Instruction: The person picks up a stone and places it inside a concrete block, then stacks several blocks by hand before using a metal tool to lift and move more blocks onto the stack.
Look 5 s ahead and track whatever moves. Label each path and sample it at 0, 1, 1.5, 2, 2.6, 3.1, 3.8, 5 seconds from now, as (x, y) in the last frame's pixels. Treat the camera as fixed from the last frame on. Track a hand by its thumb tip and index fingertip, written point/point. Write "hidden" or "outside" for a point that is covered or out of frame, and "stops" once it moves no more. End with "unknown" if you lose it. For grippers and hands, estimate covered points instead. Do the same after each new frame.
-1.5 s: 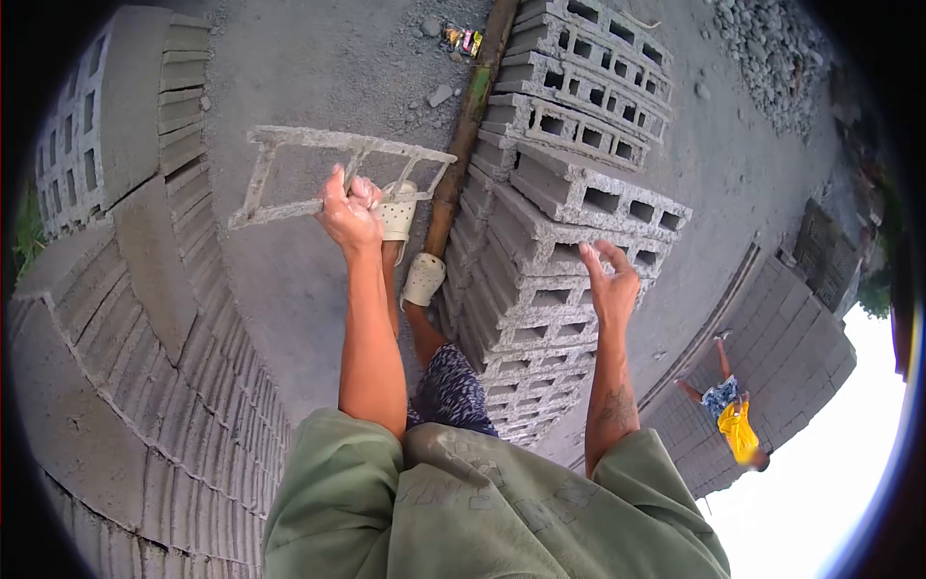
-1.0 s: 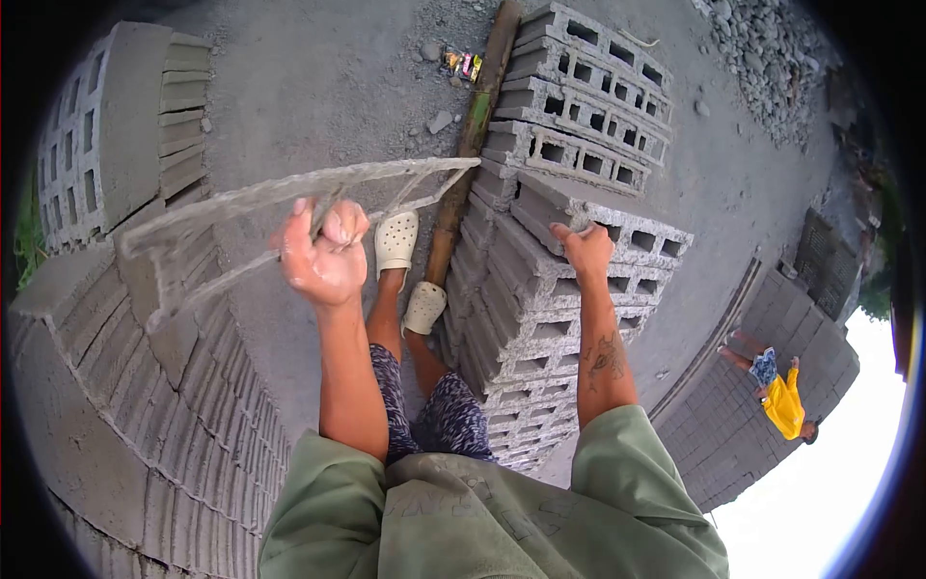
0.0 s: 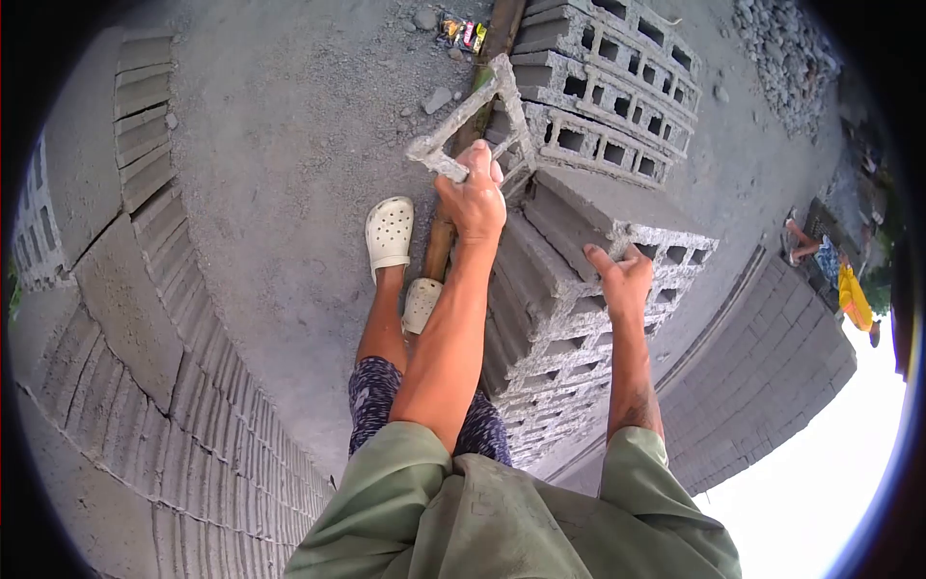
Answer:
cement-coated metal frame: (477, 133) (613, 379) (303, 491) hidden (821, 484) hidden hidden hidden
hollow concrete block: (629, 227) (652, 240) stops
left hand: (460, 141)/(477, 171) (627, 370)/(610, 377) (300, 518)/(271, 502) outside/(167, 577) (803, 515)/(828, 472) (551, 526)/(553, 498) outside outside
right hand: (600, 253)/(615, 270) (603, 472)/(600, 470) (562, 490)/(550, 485) (603, 474)/(590, 462) (388, 532)/(377, 525) (450, 571)/(442, 562) outside (177, 492)/(162, 475)

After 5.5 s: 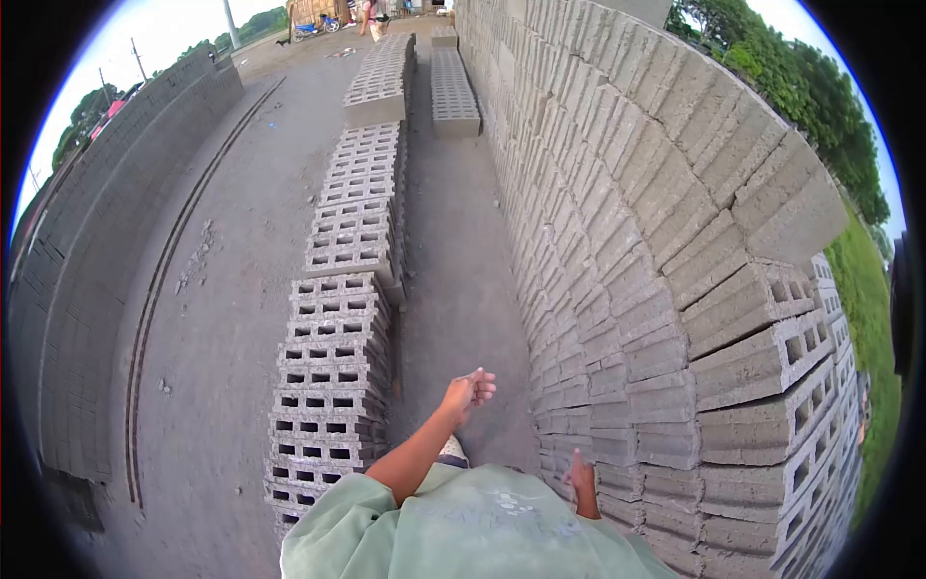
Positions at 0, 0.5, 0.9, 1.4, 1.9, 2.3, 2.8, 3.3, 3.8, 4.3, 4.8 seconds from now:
left hand: (483, 373)/(493, 381) (404, 340)/(412, 344) (407, 337)/(410, 344) (401, 337)/(400, 346) (356, 322)/(355, 329) (371, 316)/(375, 322) (415, 332)/(419, 338) (514, 393)/(520, 389) (530, 408)/(536, 410) (515, 503)/(514, 501) outside
right hand: (574, 455)/(570, 473) (552, 412)/(551, 421) (535, 266)/(532, 272) (505, 257)/(508, 267) (484, 253)/(488, 260) (439, 220)/(442, 224) (369, 217)/(373, 220) (372, 341)/(375, 343) (368, 368)/(373, 366) (339, 531)/(342, 527) outside/(385, 576)

